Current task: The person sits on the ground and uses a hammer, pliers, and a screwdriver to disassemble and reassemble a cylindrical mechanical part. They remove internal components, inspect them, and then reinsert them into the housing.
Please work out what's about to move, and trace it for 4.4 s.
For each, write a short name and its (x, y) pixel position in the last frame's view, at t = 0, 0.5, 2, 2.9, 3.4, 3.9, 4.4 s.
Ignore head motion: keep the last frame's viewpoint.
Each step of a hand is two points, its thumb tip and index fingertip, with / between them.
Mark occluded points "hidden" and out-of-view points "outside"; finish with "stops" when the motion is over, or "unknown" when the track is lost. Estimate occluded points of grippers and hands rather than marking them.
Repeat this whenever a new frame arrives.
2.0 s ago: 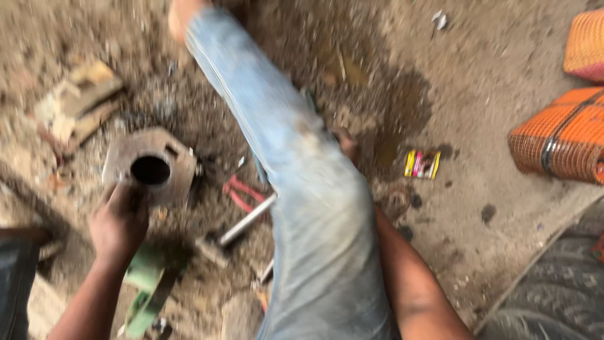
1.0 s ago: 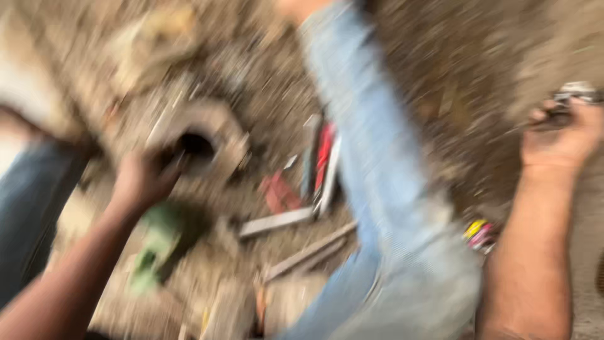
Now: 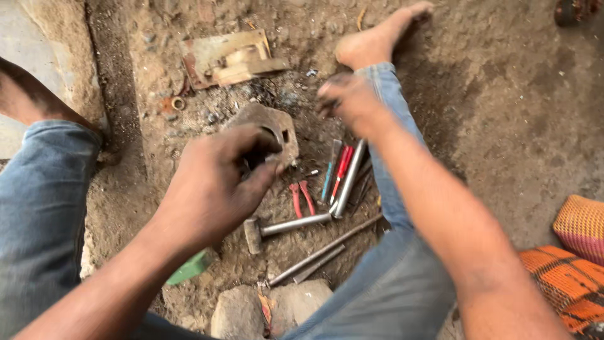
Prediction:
cylindrical metal gear shaft assembly: (255, 159) (225, 152) (311, 135) (312, 141) (315, 139) (316, 140) (289, 119)
left hand: (275, 173)/(276, 158) (205, 141)/(241, 136) (310, 147)/(305, 123) (302, 142)/(304, 130) (312, 153)/(310, 129) (315, 144)/(322, 124) (290, 99)/(302, 100)
right hand: (318, 83)/(319, 83) outside (318, 154)/(326, 128) (312, 157)/(320, 129) (326, 153)/(322, 137) (336, 140)/(321, 134) (303, 162)/(313, 156)

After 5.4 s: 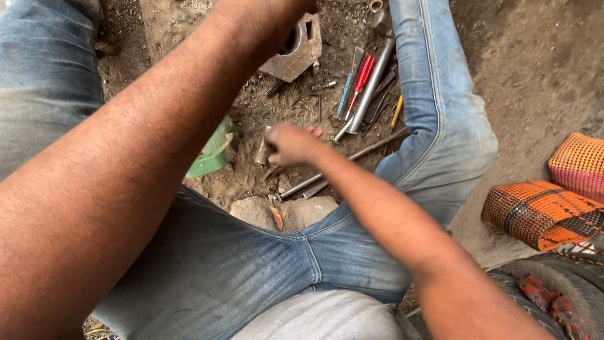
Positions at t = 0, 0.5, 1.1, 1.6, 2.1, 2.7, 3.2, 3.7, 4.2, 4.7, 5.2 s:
cylindrical metal gear shaft assembly: hidden hidden hidden hidden (255, 8) (367, 38) (366, 52) (349, 58) (343, 42) (348, 47) (355, 56)
red-handled pliers: (307, 137) (294, 164) stops
shiny round metal washer: hidden hidden (405, 200) (416, 201) (524, 121) (441, 48) (436, 59) (400, 60) (363, 39) (393, 57) (377, 77)
small dark metal collar: hidden hidden hidden hidden hidden (417, 79) (404, 73) (371, 65) (370, 64) (369, 64) (373, 59)
left hand: (285, 22)/(309, 0) (285, 49)/(294, 20) unknown
right hand: (274, 156)/(273, 147) (502, 164)/(503, 169) (408, 196)/(415, 202) (419, 197)/(416, 194) (517, 135)/(529, 114) (472, 50)/(440, 52) (459, 55)/(428, 51) (428, 51)/(399, 35) (376, 45)/(369, 35) (395, 56)/(379, 42) (389, 58)/(384, 44)

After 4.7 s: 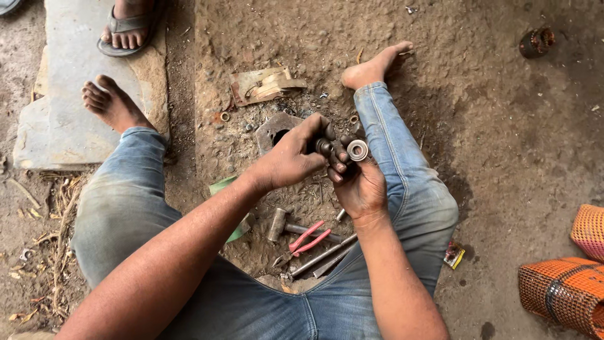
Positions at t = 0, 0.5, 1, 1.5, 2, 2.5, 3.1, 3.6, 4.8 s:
cylindrical metal gear shaft assembly: (323, 146) (329, 151) (328, 148) (329, 148) (331, 151) (331, 152) (332, 159) (326, 162) (322, 163)
shiny round metal washer: (358, 150) (349, 164) (352, 163) (354, 163) (355, 163) (354, 163) (351, 169) (345, 172) (338, 173)
small dark metal collar: (343, 156) (344, 153) (342, 147) (338, 147) (343, 150) (341, 152) (334, 158) (327, 158) hidden
left hand: (322, 161)/(334, 139) (325, 163)/(339, 135) (331, 164)/(335, 140) (328, 163)/(334, 142) (330, 164)/(338, 142) (330, 167)/(333, 147) (325, 158)/(333, 151) (332, 161)/(329, 162) (327, 162)/(336, 139)
right hand: (359, 149)/(347, 142) (354, 151)/(349, 143) (348, 158)/(348, 140) (335, 161)/(346, 141) (334, 162)/(345, 139) (332, 167)/(343, 143) (317, 165)/(340, 156) (313, 168)/(334, 161) (308, 167)/(326, 160)

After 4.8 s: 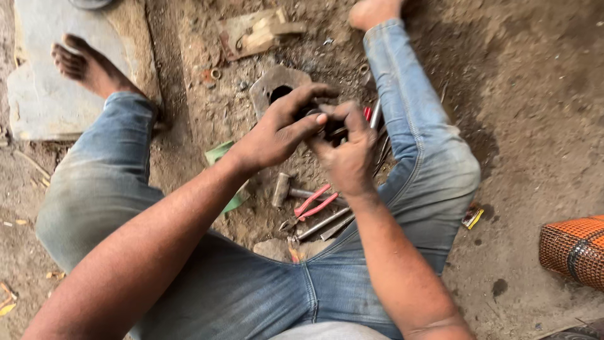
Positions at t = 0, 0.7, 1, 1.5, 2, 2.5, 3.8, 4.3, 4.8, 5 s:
cylindrical metal gear shaft assembly: (319, 121) (318, 79) (315, 57) (284, 44) (289, 46) (297, 66) (296, 85) (309, 99) hidden hidden
flat chisel with teal handle: (340, 152) (340, 152) (340, 152) (328, 123) (303, 44) (306, 79) (317, 94) (308, 84) (328, 70) (332, 75)
small dark metal collar: hidden hidden hidden (294, 37) (295, 46) (304, 64) (303, 83) (317, 98) hidden hidden
left hand: (324, 119)/(335, 90) (317, 56)/(338, 60) (310, 39)/(323, 51) (270, 21)/(314, 17) (303, 59)/outside (326, 111)/outside (275, 37)/(320, 44) (298, 57)/(335, 75) (356, 91)/(339, 111) (356, 88)/(342, 105)
right hand: (303, 126)/(323, 117) (322, 124)/(325, 126) (291, 158)/(296, 155) (337, 140)/(347, 141) (341, 85)/(356, 72) (347, 111)/(367, 77) (351, 129)/(368, 100) (325, 129)/(342, 101) (334, 122)/(344, 118) (342, 125)/(346, 111)

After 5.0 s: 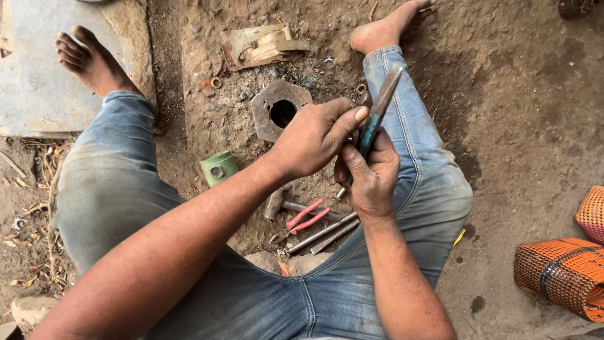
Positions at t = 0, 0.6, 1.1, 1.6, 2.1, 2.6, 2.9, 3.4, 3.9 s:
cylindrical metal gear shaft assembly: hidden hidden (327, 118) (326, 120) (324, 133) (347, 137) (349, 133) stops
flat chisel with teal handle: (375, 118) (367, 122) (302, 175) (373, 135) (402, 130) (392, 129) (376, 130) (369, 130) (374, 125)
shiny round metal washer: hidden hidden hidden (339, 116) (362, 131) (369, 135) (371, 134) (365, 135) (365, 132)
left hand: (363, 113)/(347, 127) (357, 109)/(349, 116) (332, 85)/(346, 106) (331, 99)/(335, 120) (334, 115)/(337, 121) (349, 154)/(355, 125) (353, 153)/(359, 124) (354, 151)/(352, 123) (348, 147)/(347, 124)
right hand: (347, 146)/(351, 133) (347, 151)/(355, 130) (315, 189)/(315, 185) (348, 146)/(352, 140) (370, 135)/(368, 130) (381, 132)/(369, 129) (377, 135)/(366, 130) stops

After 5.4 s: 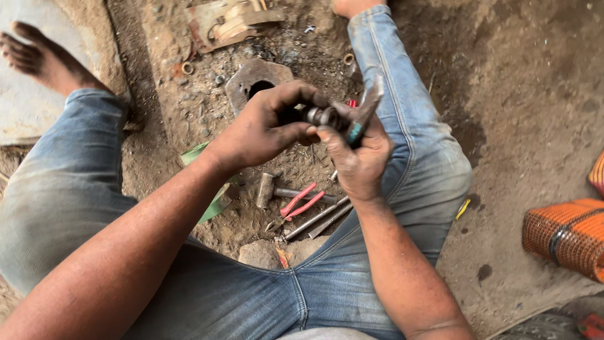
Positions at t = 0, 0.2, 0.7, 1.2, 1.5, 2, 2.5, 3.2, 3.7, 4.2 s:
cylindrical metal gear shaft assembly: (317, 116) (318, 119) (320, 117) (315, 127) (313, 128) (308, 131) (311, 125) (314, 118) (313, 123) (317, 123)
flat chisel with teal handle: (361, 120) (351, 124) (359, 121) (340, 129) (337, 131) (329, 132) (335, 126) (364, 116) (352, 116) (346, 115)
shiny round metal washer: hidden hidden hidden hidden hidden hidden hidden (340, 115) (327, 125) (332, 120)
small dark metal collar: (330, 118) (326, 122) (330, 120) (318, 128) (315, 129) (311, 131) (314, 125) hidden hidden hidden
left hand: (316, 129)/(324, 106) (316, 131)/(327, 107) (317, 130)/(330, 105) (297, 135)/(325, 111) (288, 130)/(322, 115) (300, 118)/(317, 117) (308, 113)/(323, 117) (319, 133)/(328, 111) (321, 138)/(328, 113) (316, 127)/(324, 113)
right hand: (323, 129)/(337, 109) (314, 136)/(334, 118) (317, 135)/(336, 114) (303, 138)/(330, 124) (299, 141)/(327, 130) (294, 141)/(325, 134) (296, 140)/(324, 121) (349, 113)/(344, 111) (329, 122)/(328, 113) (333, 118)/(324, 114)

